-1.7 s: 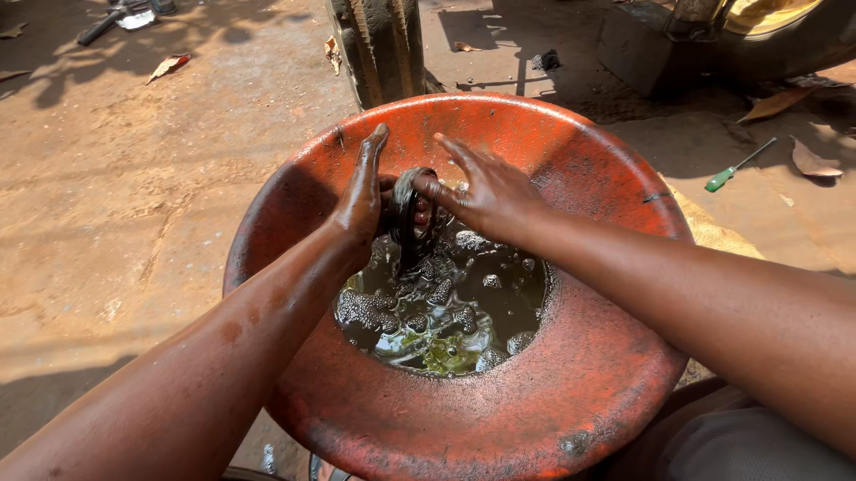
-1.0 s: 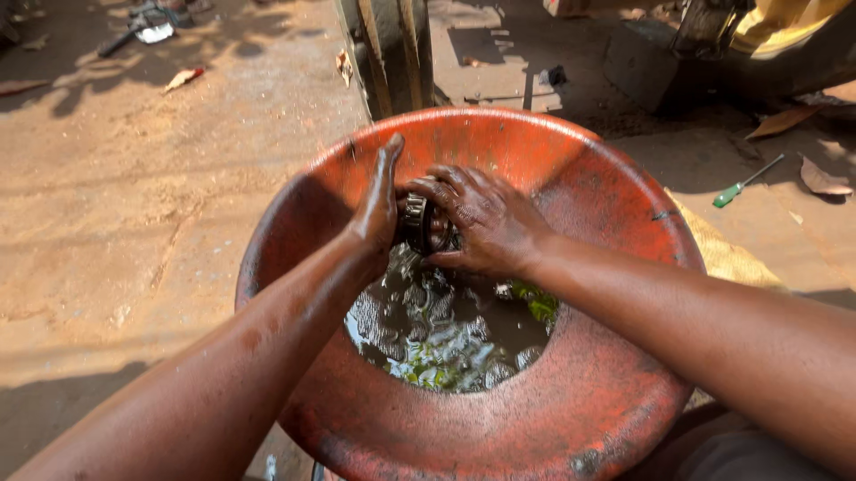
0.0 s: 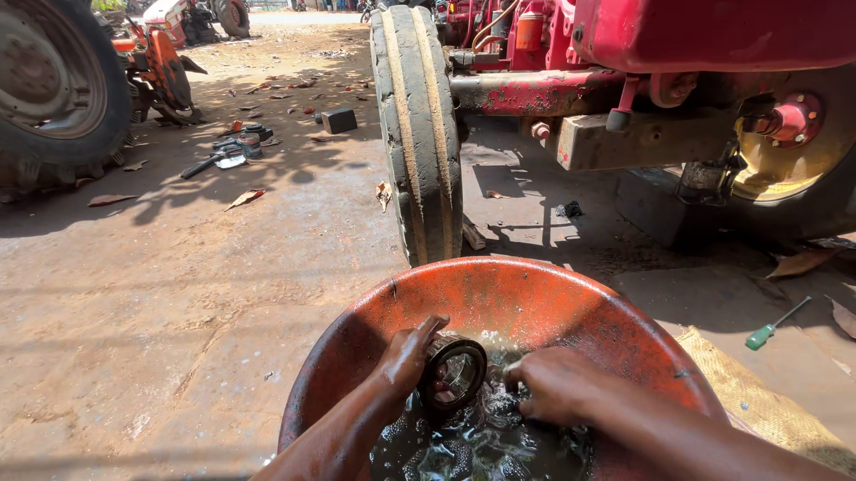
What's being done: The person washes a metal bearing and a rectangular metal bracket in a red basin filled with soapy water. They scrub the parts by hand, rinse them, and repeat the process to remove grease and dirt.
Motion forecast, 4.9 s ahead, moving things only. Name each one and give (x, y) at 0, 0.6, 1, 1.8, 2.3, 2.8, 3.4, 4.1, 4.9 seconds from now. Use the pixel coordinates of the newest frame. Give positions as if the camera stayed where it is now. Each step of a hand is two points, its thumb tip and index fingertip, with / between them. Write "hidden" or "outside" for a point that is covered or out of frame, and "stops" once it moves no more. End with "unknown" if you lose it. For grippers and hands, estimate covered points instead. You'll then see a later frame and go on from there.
round metal roller bearing: (452, 374) (457, 370) (464, 369) (468, 347) (454, 373) (466, 370) (463, 375) (469, 365) (471, 354)
small dark scrubbing rag: (515, 387) (462, 347) (462, 347) (500, 354) hidden hidden (462, 336) (464, 327) (484, 315)
left hand: (438, 318)/(450, 338) (464, 373)/(468, 358) (466, 364)/(463, 343) (468, 333)/(457, 316) (468, 353)/(465, 359) (465, 345)/(466, 359) (482, 358)/(478, 372) (479, 362)/(477, 355) (480, 351)/(465, 343)
right hand: (521, 411)/(509, 377) (484, 353)/(470, 333) (477, 349)/(470, 330) (507, 298)/(478, 323) (445, 349)/(449, 328) (439, 341)/(438, 315) (454, 341)/(455, 325) (447, 316)/(446, 319) (472, 304)/(464, 313)

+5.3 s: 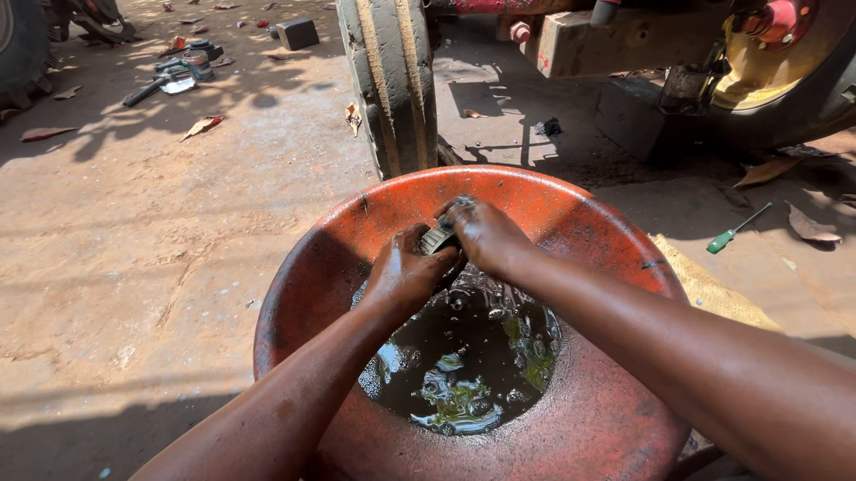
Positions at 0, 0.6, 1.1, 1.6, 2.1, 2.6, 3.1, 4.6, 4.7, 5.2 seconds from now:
round metal roller bearing: (443, 254) (453, 280) (436, 270) (456, 284) (449, 289) (453, 272) (445, 266) (460, 284) (449, 283) (446, 286)
small dark scrubbing rag: (455, 211) (511, 258) (503, 230) (457, 233) (459, 249) (488, 265) (445, 244) (466, 270) (454, 261) (475, 285)
left hand: (461, 254)/(446, 241) (449, 287)/(436, 260) (430, 259)/(420, 243) (447, 271)/(439, 252) (444, 267)/(439, 253) (458, 273)/(444, 238) (440, 273)/(429, 215) (445, 282)/(441, 233) (443, 281)/(442, 237) (443, 266)/(433, 249)
right hand: (458, 213)/(452, 219) (497, 240)/(496, 209) (501, 268)/(496, 248) (468, 240)/(462, 221) (470, 259)/(469, 240) (499, 287)/(487, 260) (456, 254)/(451, 240) (467, 270)/(459, 249) (470, 268)/(461, 247) (488, 281)/(492, 264)

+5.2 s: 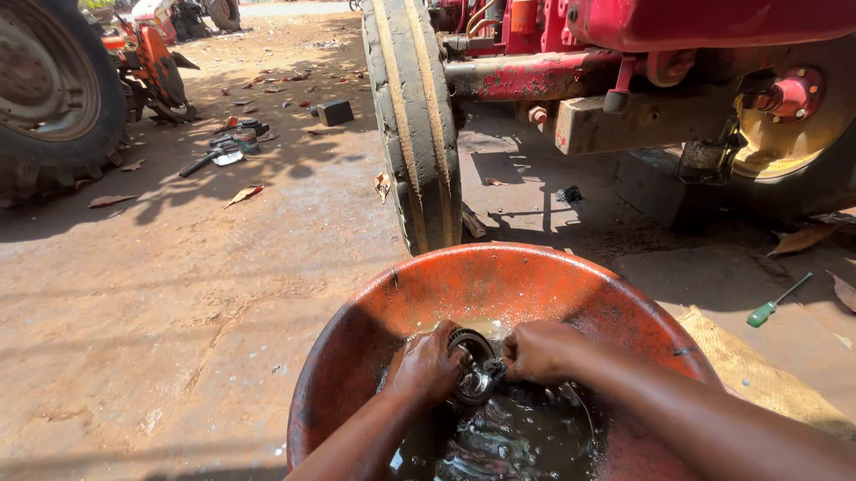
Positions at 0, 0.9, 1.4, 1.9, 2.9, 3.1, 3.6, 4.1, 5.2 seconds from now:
round metal roller bearing: (468, 367) (459, 374) (458, 368) (462, 375) (459, 355) (471, 343) (472, 351) (467, 376) (476, 354)
small dark scrubbing rag: (498, 367) (467, 392) (487, 382) (468, 319) (480, 322) (487, 328) (505, 343) (520, 355) (498, 314)
left hand: (464, 347)/(455, 328) (455, 340)/(451, 349) (455, 339)/(453, 338) (446, 295)/(464, 320) (434, 272)/(445, 275) (443, 264)/(460, 289) (453, 271)/(469, 291) (469, 307)/(461, 314) (485, 364)/(478, 363)
right hand: (512, 364)/(515, 344) (476, 419)/(467, 389) (499, 400)/(483, 376) (454, 329)/(463, 308) (452, 320)/(465, 302) (452, 330)/(465, 306) (451, 362)/(462, 304) (501, 353)/(503, 341) (489, 281)/(480, 297)

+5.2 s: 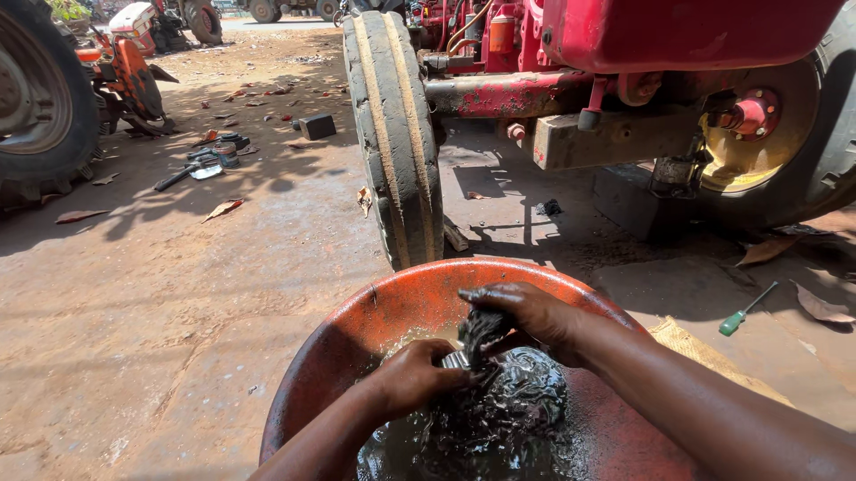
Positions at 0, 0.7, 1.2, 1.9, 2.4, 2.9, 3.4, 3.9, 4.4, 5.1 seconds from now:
round metal roller bearing: (461, 369) (455, 371) (452, 367) (469, 378) (451, 368) (441, 362) (443, 365) (451, 367) (453, 374) (443, 391)
small dark scrubbing rag: (483, 329) (439, 286) (429, 306) (537, 410) (537, 410) hidden hidden hidden hidden hidden
left hand: (471, 379)/(464, 378) (459, 360)/(461, 377) (453, 351)/(449, 378) (453, 350)/(453, 383) (454, 381)/(443, 370) (425, 383)/(409, 372) (431, 388)/(413, 374) (443, 393)/(430, 372) (444, 405)/(425, 379) (436, 407)/(419, 383)
right hand: (473, 296)/(465, 311) (400, 282)/(414, 294) (405, 257)/(429, 306) (491, 382)/(481, 364) (470, 384)/(465, 356) (464, 372)/(465, 346) (461, 374)/(454, 339) (464, 382)/(450, 345) (463, 391)/(454, 344) (441, 402)/(446, 359)

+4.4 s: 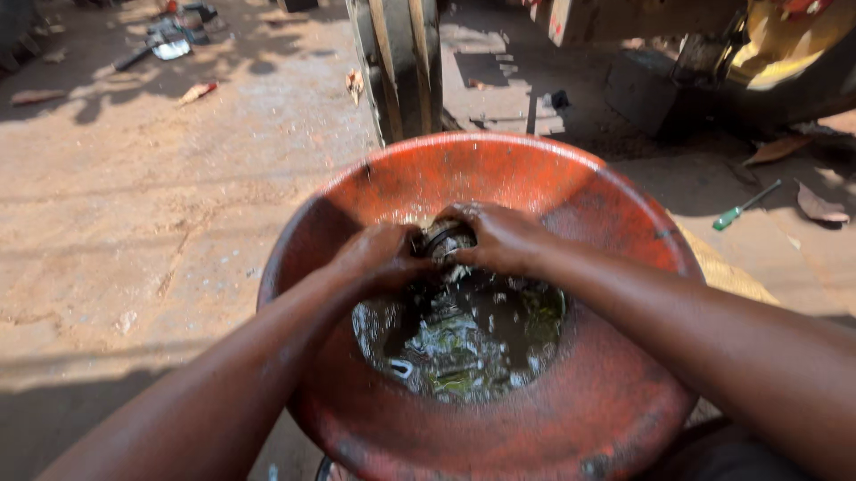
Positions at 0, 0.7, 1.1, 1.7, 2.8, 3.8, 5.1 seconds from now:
round metal roller bearing: (447, 246) (436, 261) (442, 260) (455, 272) (445, 249) (452, 261) (444, 270)
small dark scrubbing rag: hidden hidden hidden hidden (445, 210) (493, 257) (447, 257)
left hand: (437, 272)/(419, 252) (429, 273)/(413, 255) (437, 274)/(419, 256) (442, 240)/(428, 255) (452, 285)/(432, 228) (459, 302)/(441, 231) (451, 315)/(409, 265)
right hand: (456, 261)/(448, 219) (434, 270)/(440, 232) (444, 258)/(432, 217) (467, 255)/(470, 229) (449, 224)/(447, 207) (499, 271)/(490, 258) (448, 252)/(443, 229)

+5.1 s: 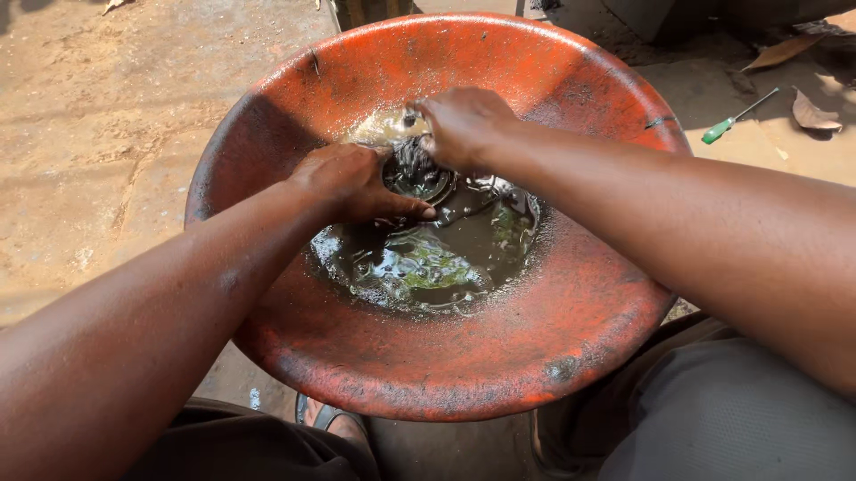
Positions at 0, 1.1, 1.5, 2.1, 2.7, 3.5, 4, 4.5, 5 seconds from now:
round metal roller bearing: (416, 175) (433, 163) (430, 161) (427, 166) (430, 156) (446, 164) (446, 165) (444, 174) (444, 162)
small dark scrubbing rag: (416, 156) (481, 166) (468, 135) (418, 188) (452, 167) (494, 153) (456, 150) (469, 135) (473, 156)
left hand: (423, 223)/(378, 173) (440, 204)/(402, 142) (440, 203)/(398, 136) (432, 204)/(389, 164) (441, 199)/(409, 146) (451, 204)/(426, 183) (450, 195)/(431, 162) (448, 205)/(426, 142) (452, 201)/(406, 135)
right hand: (420, 156)/(415, 132) (488, 188)/(498, 169) (478, 152)/(479, 124) (431, 198)/(423, 176) (466, 182)/(444, 165) (491, 170)/(486, 134) (464, 167)/(466, 149) (469, 140)/(478, 110) (472, 167)/(472, 142)

